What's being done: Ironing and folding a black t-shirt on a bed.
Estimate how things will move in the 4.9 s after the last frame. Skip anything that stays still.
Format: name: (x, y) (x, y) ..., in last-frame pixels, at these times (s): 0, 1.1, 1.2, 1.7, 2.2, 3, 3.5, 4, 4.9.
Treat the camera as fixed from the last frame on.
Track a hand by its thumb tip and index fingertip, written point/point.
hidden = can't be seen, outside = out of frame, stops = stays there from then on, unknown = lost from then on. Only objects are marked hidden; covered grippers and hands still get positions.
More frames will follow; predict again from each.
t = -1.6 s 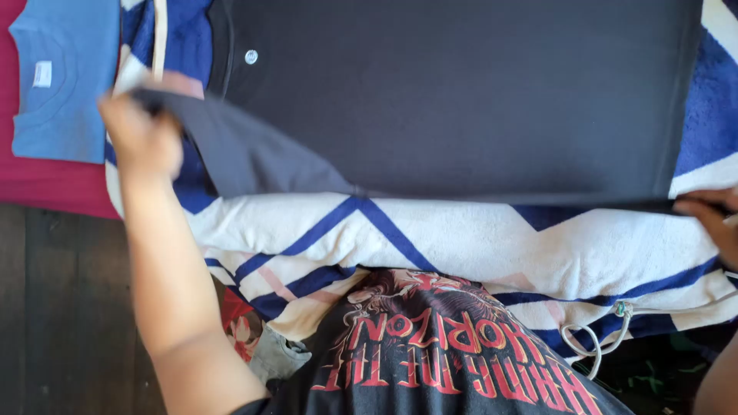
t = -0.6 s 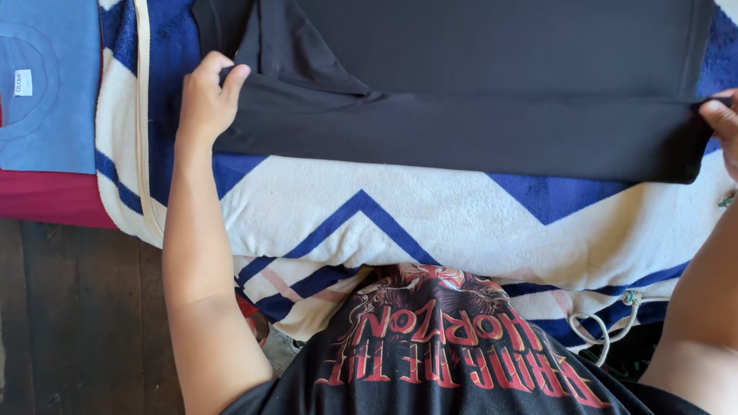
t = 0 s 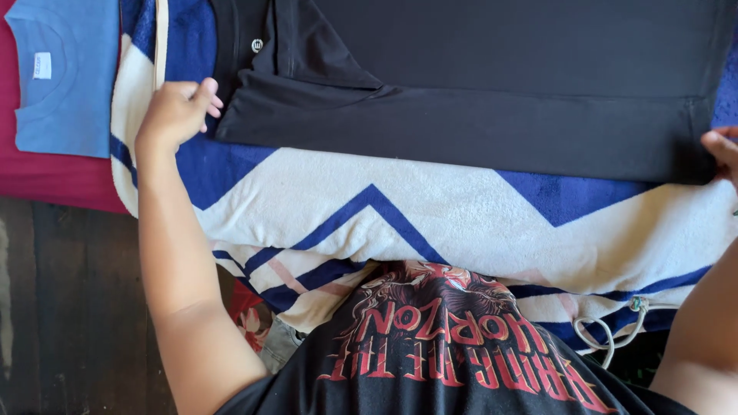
black t-shirt: (467, 58) (464, 57) (464, 56) (479, 53) (472, 51) (468, 51) (470, 41) (463, 52) (463, 52)
left hand: (212, 81)/(214, 104) (230, 96)/(224, 106) (223, 95)/(219, 107) (443, 179)/(437, 108) (282, 143)/(241, 111) (387, 121)/(383, 77) (495, 193)/(499, 135) (496, 200)/(494, 145) (337, 156)/(310, 114)
right hand: (707, 138)/(712, 140) (705, 156)/(705, 158) (709, 156)/(708, 161) (518, 124)/(521, 98) (645, 138)/(689, 110) (624, 143)/(649, 100) unknown

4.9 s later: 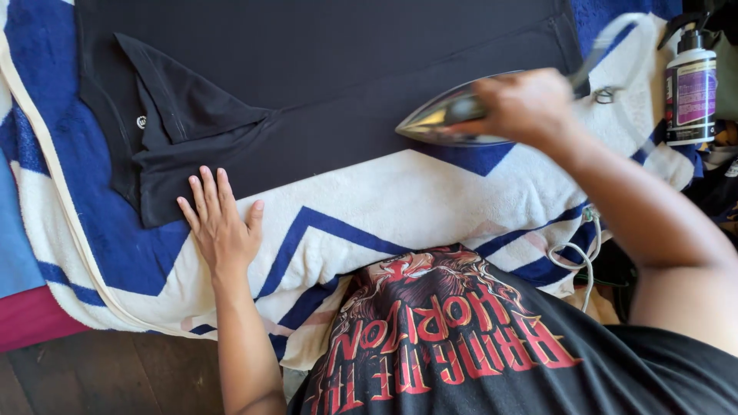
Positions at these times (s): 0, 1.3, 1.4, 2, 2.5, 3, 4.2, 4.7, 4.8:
black t-shirt: (329, 63) (329, 63) (329, 63) (329, 63) (329, 63) (329, 63) (329, 63) (342, 68) (349, 64)
corded clothes iron: (484, 113) (541, 98) (541, 76) (367, 148) (283, 168) (346, 133) (228, 196) (236, 183) (217, 180)
left hand: (260, 199)/(219, 170) (259, 200)/(216, 171) (259, 201)/(216, 172) (209, 215)/(164, 193) (174, 221)/(141, 197) (174, 223)/(139, 198) (116, 237)/(116, 231) (153, 157)/(145, 157) (156, 151)/(149, 151)
right hand: (451, 139)/(488, 105) (519, 120)/(566, 94) (523, 93)/(573, 69) (340, 165)/(374, 132) (253, 187)/(282, 153) (308, 138)/(349, 108) (189, 219)/(209, 189) (204, 187)/(231, 168) (184, 185)/(212, 169)

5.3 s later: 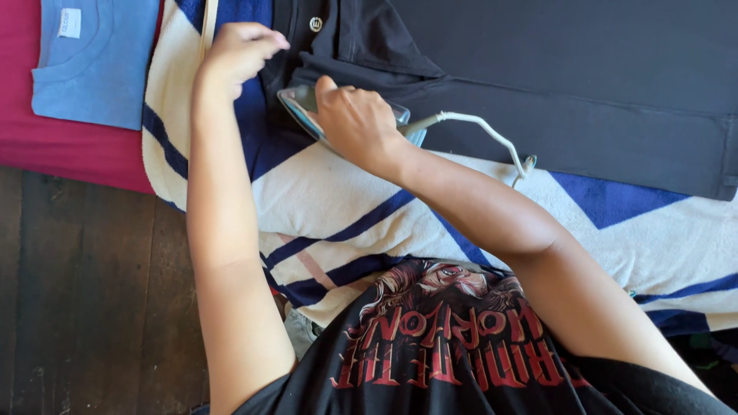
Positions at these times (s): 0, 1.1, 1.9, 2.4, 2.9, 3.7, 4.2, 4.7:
black t-shirt: (513, 63) (513, 63) (513, 63) (513, 63) (513, 63) (513, 63) (526, 48) (543, 44)
corded clothes iron: (348, 120) (346, 124) (608, 162) outside outside outside outside outside
left hand: (289, 48)/(289, 48) (211, 81)/(223, 85) (327, 116)/(314, 96) (345, 128)/(312, 91) (341, 124)/(305, 90) (343, 106)/(302, 66) (309, 61)/(295, 49) (313, 63)/(305, 72)
right hand: (314, 110)/(337, 100) (322, 108)/(351, 98) (589, 160)/(647, 152) outside outside outside (715, 59)/(732, 41) (408, 32)/(407, 24)

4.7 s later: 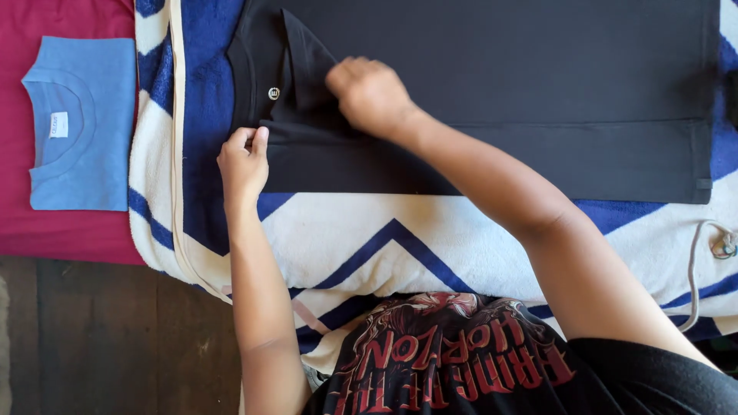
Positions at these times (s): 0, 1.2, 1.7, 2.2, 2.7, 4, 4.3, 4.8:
black t-shirt: (479, 75) (505, 67) (500, 73) (491, 74) (494, 69) (484, 76) (488, 71) (490, 80)
left hand: (264, 128)/(260, 135) (260, 135)/(254, 140) (252, 135)/(244, 135) (332, 133)/(303, 94) (323, 126)/(302, 95) (319, 16)/(313, 18) (328, 5)/(311, 2) (322, 42)/(310, 18)
right hand: (342, 90)/(339, 84) outside outside (395, 77)/(421, 37) (407, 99)/(427, 41) (406, 42)/(423, 32) (403, 31)/(419, 7) (401, 52)/(403, 39)

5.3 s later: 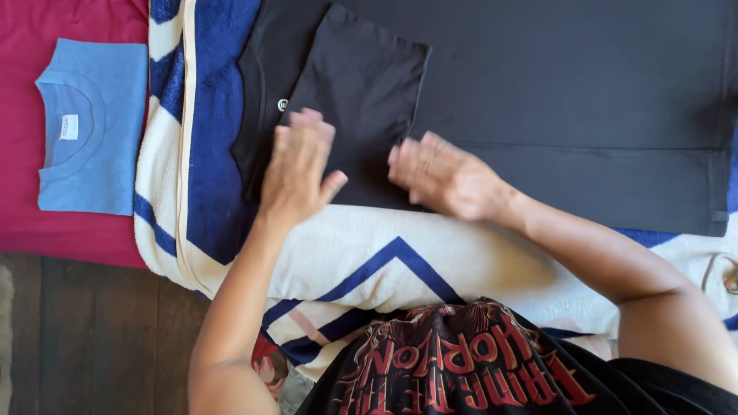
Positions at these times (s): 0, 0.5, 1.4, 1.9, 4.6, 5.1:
left hand: (345, 175)/(325, 125) (351, 155)/(343, 124) (349, 125)/(349, 99) (350, 96)/(341, 64) (395, 184)/(367, 156) (455, 188)/(433, 139)
right hand: (407, 192)/(393, 164) (415, 71)/(444, 56) (406, 75)/(419, 67) (419, 63)/(441, 48) unknown

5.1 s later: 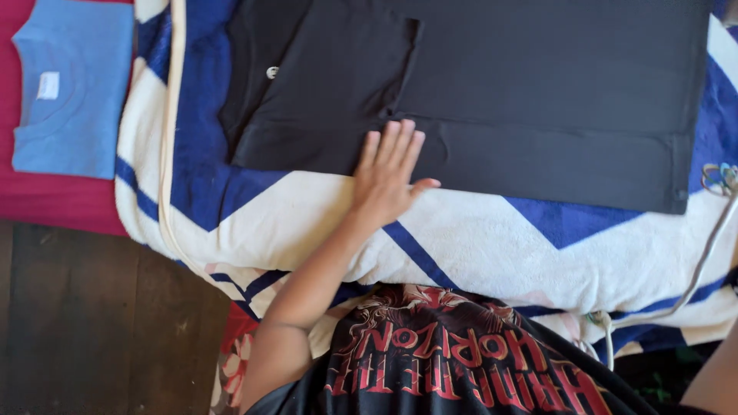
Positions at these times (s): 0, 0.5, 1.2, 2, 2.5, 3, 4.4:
black t-shirt: (473, 75) (473, 75) (460, 93) (459, 88) (457, 91) (457, 92) (472, 104)
corded clothes iron: hidden (334, 40) (326, 91) (311, 87) (346, 47) (344, 36) (425, 88)
left hand: (435, 180)/(413, 129) (287, 174)/(260, 154) (250, 160)/(240, 161) (248, 161)/(239, 161) stops

